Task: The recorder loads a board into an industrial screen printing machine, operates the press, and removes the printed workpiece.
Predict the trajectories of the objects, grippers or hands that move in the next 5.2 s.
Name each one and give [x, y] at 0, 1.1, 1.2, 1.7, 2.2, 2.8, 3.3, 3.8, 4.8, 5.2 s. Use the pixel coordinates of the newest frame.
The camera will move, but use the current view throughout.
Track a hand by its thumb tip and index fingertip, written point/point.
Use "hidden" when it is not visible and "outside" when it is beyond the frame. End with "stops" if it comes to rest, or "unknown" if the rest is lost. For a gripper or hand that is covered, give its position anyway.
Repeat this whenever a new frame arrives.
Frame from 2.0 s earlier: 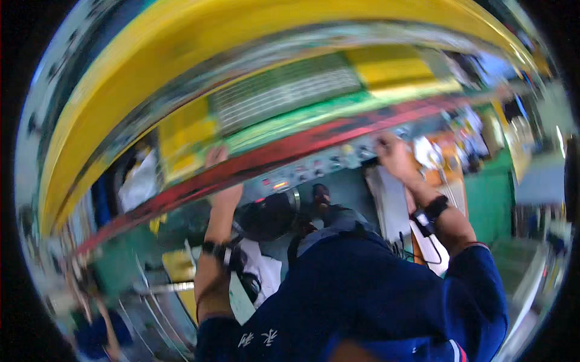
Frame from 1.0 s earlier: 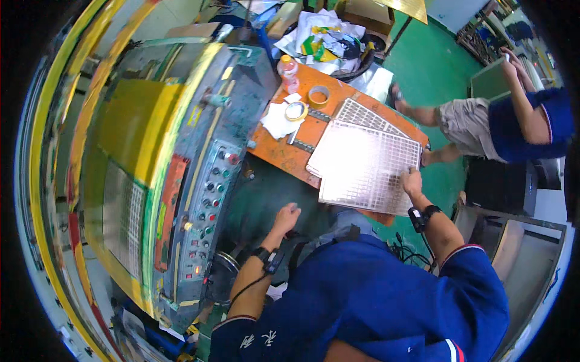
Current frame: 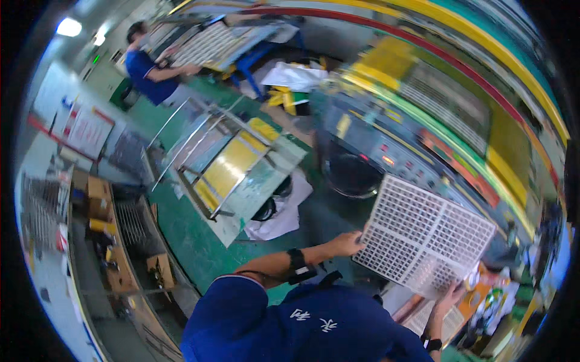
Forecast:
grid-patterned circuit board panel: [424, 238] [172, 118] [174, 117] [186, 124] [191, 126] [189, 126] [192, 127] [197, 125] [169, 98] [184, 113]
left hand: [367, 244]/[364, 236] [175, 167]/[166, 164] [177, 167]/[167, 165] [183, 169]/[174, 164] [183, 168]/[174, 164] [176, 165]/[166, 160] [177, 162]/[167, 148] [190, 131]/[190, 128] [149, 103]/[150, 102] [142, 112]/[140, 111]
right hand: [453, 278]/[459, 275] [231, 97]/[221, 86] [232, 97]/[222, 87] [242, 105]/[229, 95] [239, 117]/[233, 102] [229, 101]/[225, 86] [231, 98]/[218, 89] [255, 122]/[261, 122] [254, 124]/[265, 124] [254, 105]/[252, 98]

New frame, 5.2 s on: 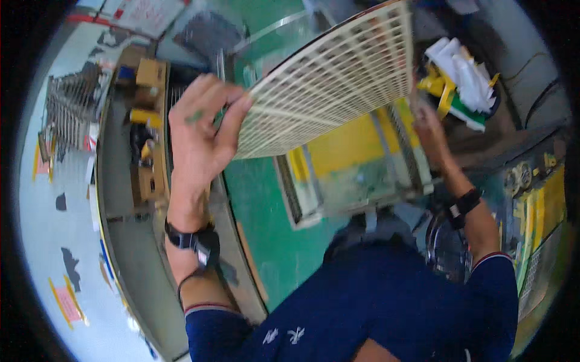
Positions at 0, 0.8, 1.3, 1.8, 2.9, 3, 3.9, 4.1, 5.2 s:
grid-patterned circuit board panel: [322, 95] [362, 161] [355, 158] [354, 162] [359, 184] [348, 184] [364, 202] [364, 202] [365, 197]
slotted metal rack: [355, 163] [355, 163] [355, 163] [355, 163] [355, 163] [355, 163] [342, 157] [358, 162] [340, 162]
left hand: [244, 102]/[239, 100] [294, 230]/[289, 232] [302, 225]/[298, 224] [306, 219]/[303, 218] [319, 196]/[317, 186] [302, 196]/[298, 186] [330, 100]/[325, 93] [354, 86]/[341, 86] [334, 215]/[332, 210]
right hand: [414, 123]/[414, 108] [427, 197]/[433, 173] [422, 194]/[428, 169] [421, 193]/[424, 169] [406, 205]/[410, 196] [387, 211]/[391, 209] [375, 206]/[383, 212] [378, 209]/[383, 215] [376, 202]/[384, 208]

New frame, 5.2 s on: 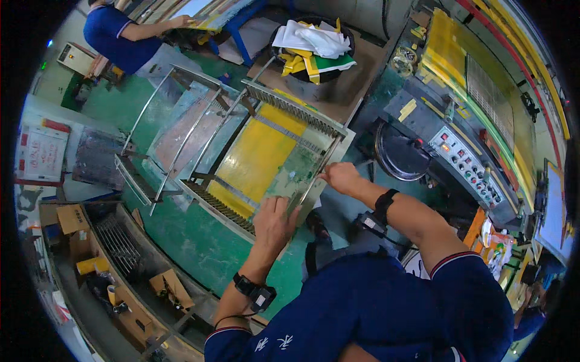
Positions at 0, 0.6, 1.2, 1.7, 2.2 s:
grid-patterned circuit board panel: [310, 188] [317, 172] [383, 167] [431, 266] [429, 261]
slotted metal rack: [263, 163] [238, 120] stops
left hand: [294, 207]/[290, 204] [297, 248]/[299, 248] [373, 121]/[376, 116] [404, 188]/[407, 183] [378, 188]/[376, 182]
right hand: [320, 177]/[330, 176] [375, 153]/[373, 141] [429, 216]/[424, 213] [419, 303]/[417, 299] [446, 258]/[446, 257]

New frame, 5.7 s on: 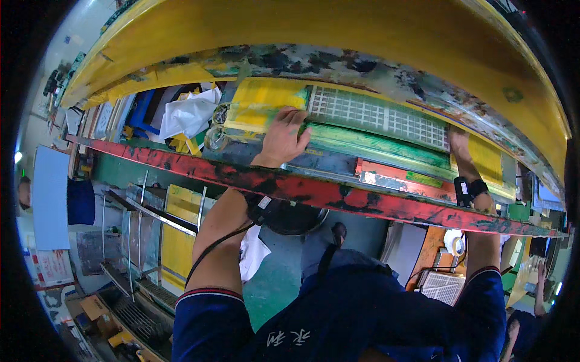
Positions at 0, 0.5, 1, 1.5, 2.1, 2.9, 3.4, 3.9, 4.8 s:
green-tinted grid circuit board: [379, 118] [382, 117] [400, 120] [425, 123] [425, 123] [425, 123] [425, 123] [425, 123] [399, 122]
left hand: [309, 128]/[305, 113] [312, 128]/[308, 112] [300, 132]/[297, 114] [293, 125]/[292, 109] [306, 232]/[311, 222] [447, 187]/[449, 168] [378, 169]/[378, 150] [303, 130]/[308, 116] [304, 128]/[303, 114]

